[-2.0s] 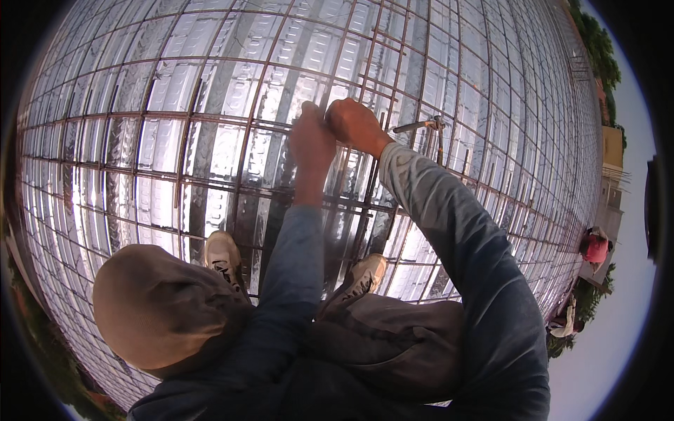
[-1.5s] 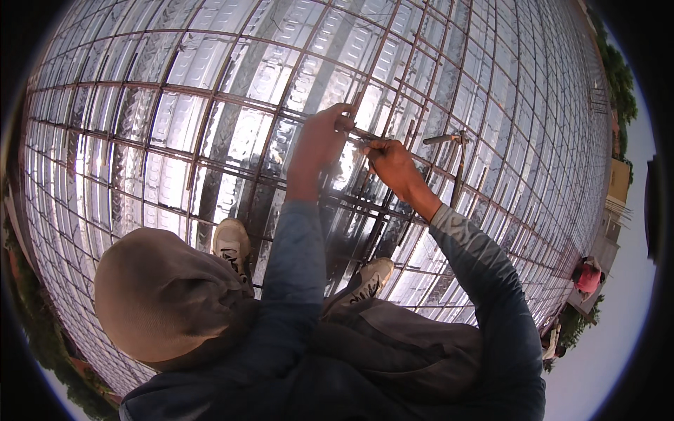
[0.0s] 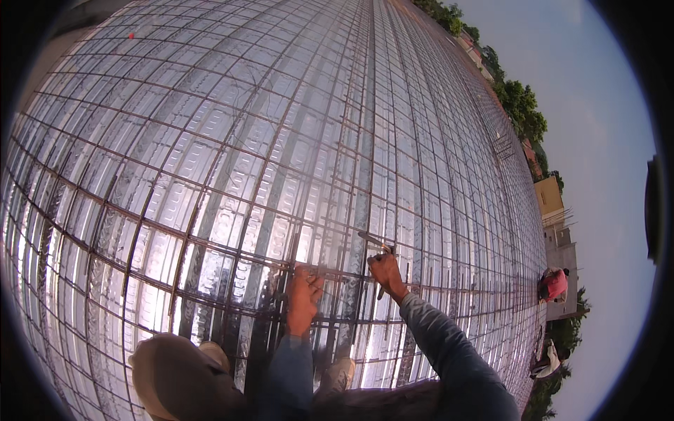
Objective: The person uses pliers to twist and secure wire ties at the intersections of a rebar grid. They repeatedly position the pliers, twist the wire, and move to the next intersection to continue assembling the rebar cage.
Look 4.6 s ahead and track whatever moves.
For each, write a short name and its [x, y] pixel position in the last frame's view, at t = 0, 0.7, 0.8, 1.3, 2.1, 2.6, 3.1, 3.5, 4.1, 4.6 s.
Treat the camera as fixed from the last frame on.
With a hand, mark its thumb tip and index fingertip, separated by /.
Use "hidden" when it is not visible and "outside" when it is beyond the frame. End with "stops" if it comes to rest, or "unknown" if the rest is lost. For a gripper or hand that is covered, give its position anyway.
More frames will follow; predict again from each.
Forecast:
metal pincer pliers: [380, 249] [386, 251] [379, 246] [378, 267] [364, 259] [378, 277] [380, 261] [414, 188] [503, 85] [339, 259]
thin tie wire: [313, 272] [307, 269] [300, 268] [310, 269] [302, 271] [302, 270] [298, 270] [307, 270] stops
left hand: [298, 265]/[310, 273] [296, 261]/[306, 271] [287, 261]/[299, 272] [290, 265]/[300, 268] [295, 268]/[306, 267] [306, 265]/[310, 269] [302, 268]/[307, 271] [306, 272]/[310, 275] [310, 275]/[310, 272] [314, 277]/[316, 275]
right hand: [367, 258]/[374, 263] [377, 250]/[386, 249] [376, 238]/[380, 243] [378, 246]/[377, 255] [362, 247]/[360, 244] [371, 300]/[380, 282] [383, 275]/[387, 277] [397, 204]/[393, 180] [501, 51]/[469, 26] [358, 268]/[356, 260]

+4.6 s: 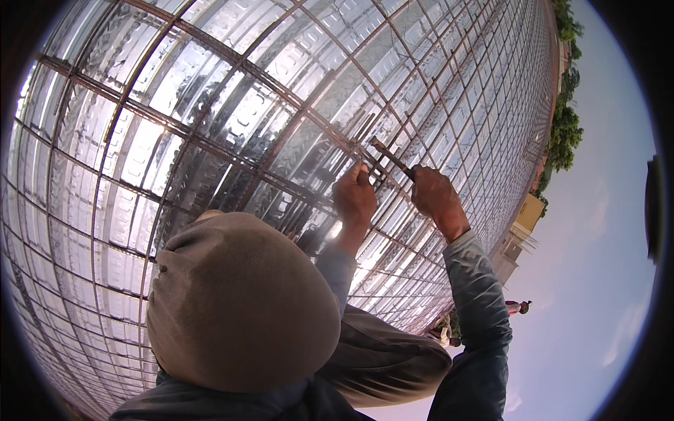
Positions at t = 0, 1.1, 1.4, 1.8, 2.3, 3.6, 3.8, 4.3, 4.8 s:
metal pincer pliers: [397, 161] [368, 202] [369, 197] [398, 184] [399, 164] [394, 185] [402, 171] [396, 180] [402, 186]
thin tie wire: [360, 156] [359, 156] [364, 155] [355, 149] [351, 143] [350, 146] [354, 145] [351, 145] [357, 148]
left hand: [363, 167]/[362, 162] [353, 165]/[372, 181] [362, 158]/[384, 170] [386, 153]/[394, 166] [386, 135]/[395, 146] [391, 150]/[390, 161] [394, 143]/[395, 154] [393, 148]/[396, 160] [394, 151]/[402, 158]
right hand: [414, 184]/[416, 175] [358, 202]/[354, 207] [356, 204]/[353, 207] [398, 211]/[407, 189] [427, 180]/[430, 169] [429, 247]/[436, 216] [418, 215]/[439, 175] [409, 213]/[415, 205] [410, 217]/[412, 218]

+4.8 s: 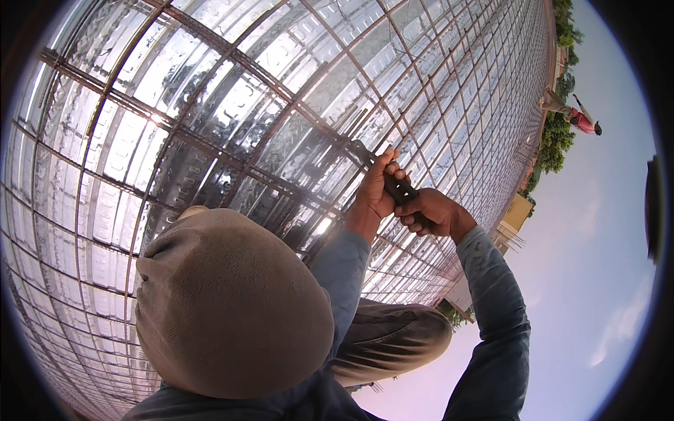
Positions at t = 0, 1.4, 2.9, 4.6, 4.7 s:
metal pincer pliers: [394, 184] [373, 162] hidden [441, 231] [441, 231]
thin tie wire: [349, 144] [361, 133] hidden hidden hidden
thin tie wire: hidden hidden [402, 148] [353, 155] [352, 156]
left hand: [387, 148]/[394, 156] [354, 132]/[363, 139] [400, 152]/[396, 151] [347, 158]/[344, 153] [346, 158]/[344, 153]
right hand: [400, 215]/[402, 216] [385, 201]/[375, 193] [418, 184]/[407, 163] [377, 154]/[378, 147] [375, 154]/[377, 148]

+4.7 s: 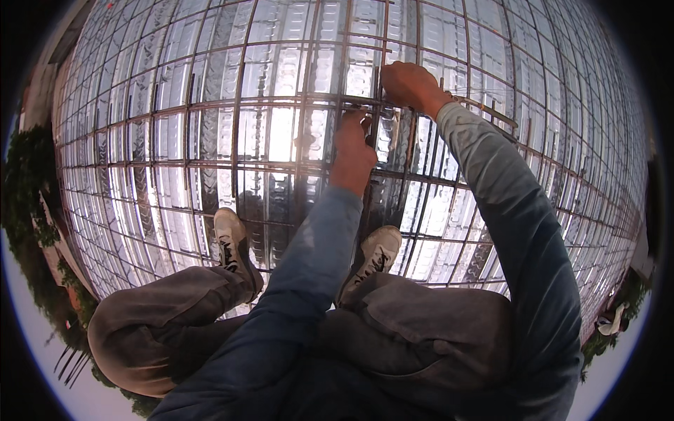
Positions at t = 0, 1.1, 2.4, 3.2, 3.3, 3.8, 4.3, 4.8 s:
thin tie wire: [372, 105] [359, 94] [371, 97] [392, 89] [382, 88] [395, 98] [385, 96] [390, 79]
left hand: [365, 111]/[364, 108] [361, 113]/[356, 101] [360, 110]/[349, 106] [390, 91]/[386, 92] [386, 90]/[382, 90] [386, 93]/[384, 91] [400, 110]/[395, 98] [399, 98]/[385, 81]
right hand: [395, 89]/[396, 82] [377, 81]/[377, 76] [394, 82]/[391, 79] [398, 82]/[401, 81] [397, 87]/[399, 89] [402, 104]/[408, 106] [402, 106]/[401, 98] [397, 78]/[403, 74]

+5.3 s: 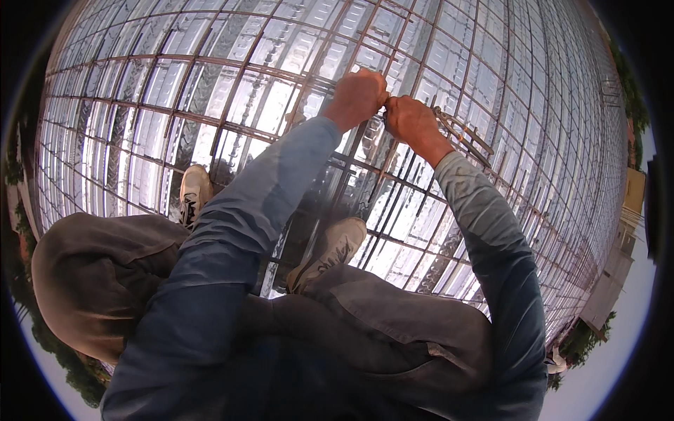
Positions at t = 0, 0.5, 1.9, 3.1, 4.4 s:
metal pincer pliers: [461, 134] [461, 134] [456, 130] [419, 119] [417, 144]
thin tie wire: [385, 102] [365, 98] [376, 110] [392, 119] [380, 112]
left hand: [387, 97]/[375, 94] [352, 87]/[358, 92] [387, 106]/[391, 110] [396, 124]/[400, 126] [413, 111]/[419, 120]
right hand: [387, 108]/[395, 114] [393, 83]/[394, 82] [452, 134]/[463, 138] [434, 125]/[436, 129] [409, 160]/[430, 146]

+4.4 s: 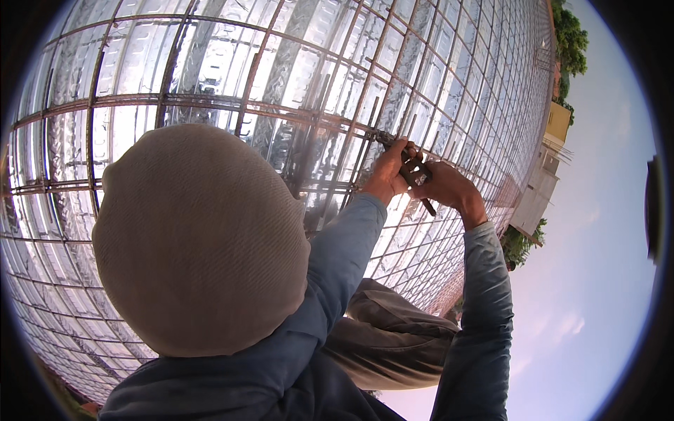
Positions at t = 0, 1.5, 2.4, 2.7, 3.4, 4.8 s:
metal pincer pliers: [411, 171] [410, 160] [415, 169] [418, 150] [410, 165] [426, 198]
left hand: [403, 135]/[410, 145] [402, 136]/[410, 148] [408, 137]/[413, 152] [414, 132]/[417, 145] [405, 139]/[408, 148] [410, 161]/[411, 162]
right hand: [413, 195]/[420, 172] [423, 192]/[430, 190] [421, 195]/[423, 201] [438, 179]/[442, 167] [424, 187]/[425, 188] [427, 220]/[436, 202]

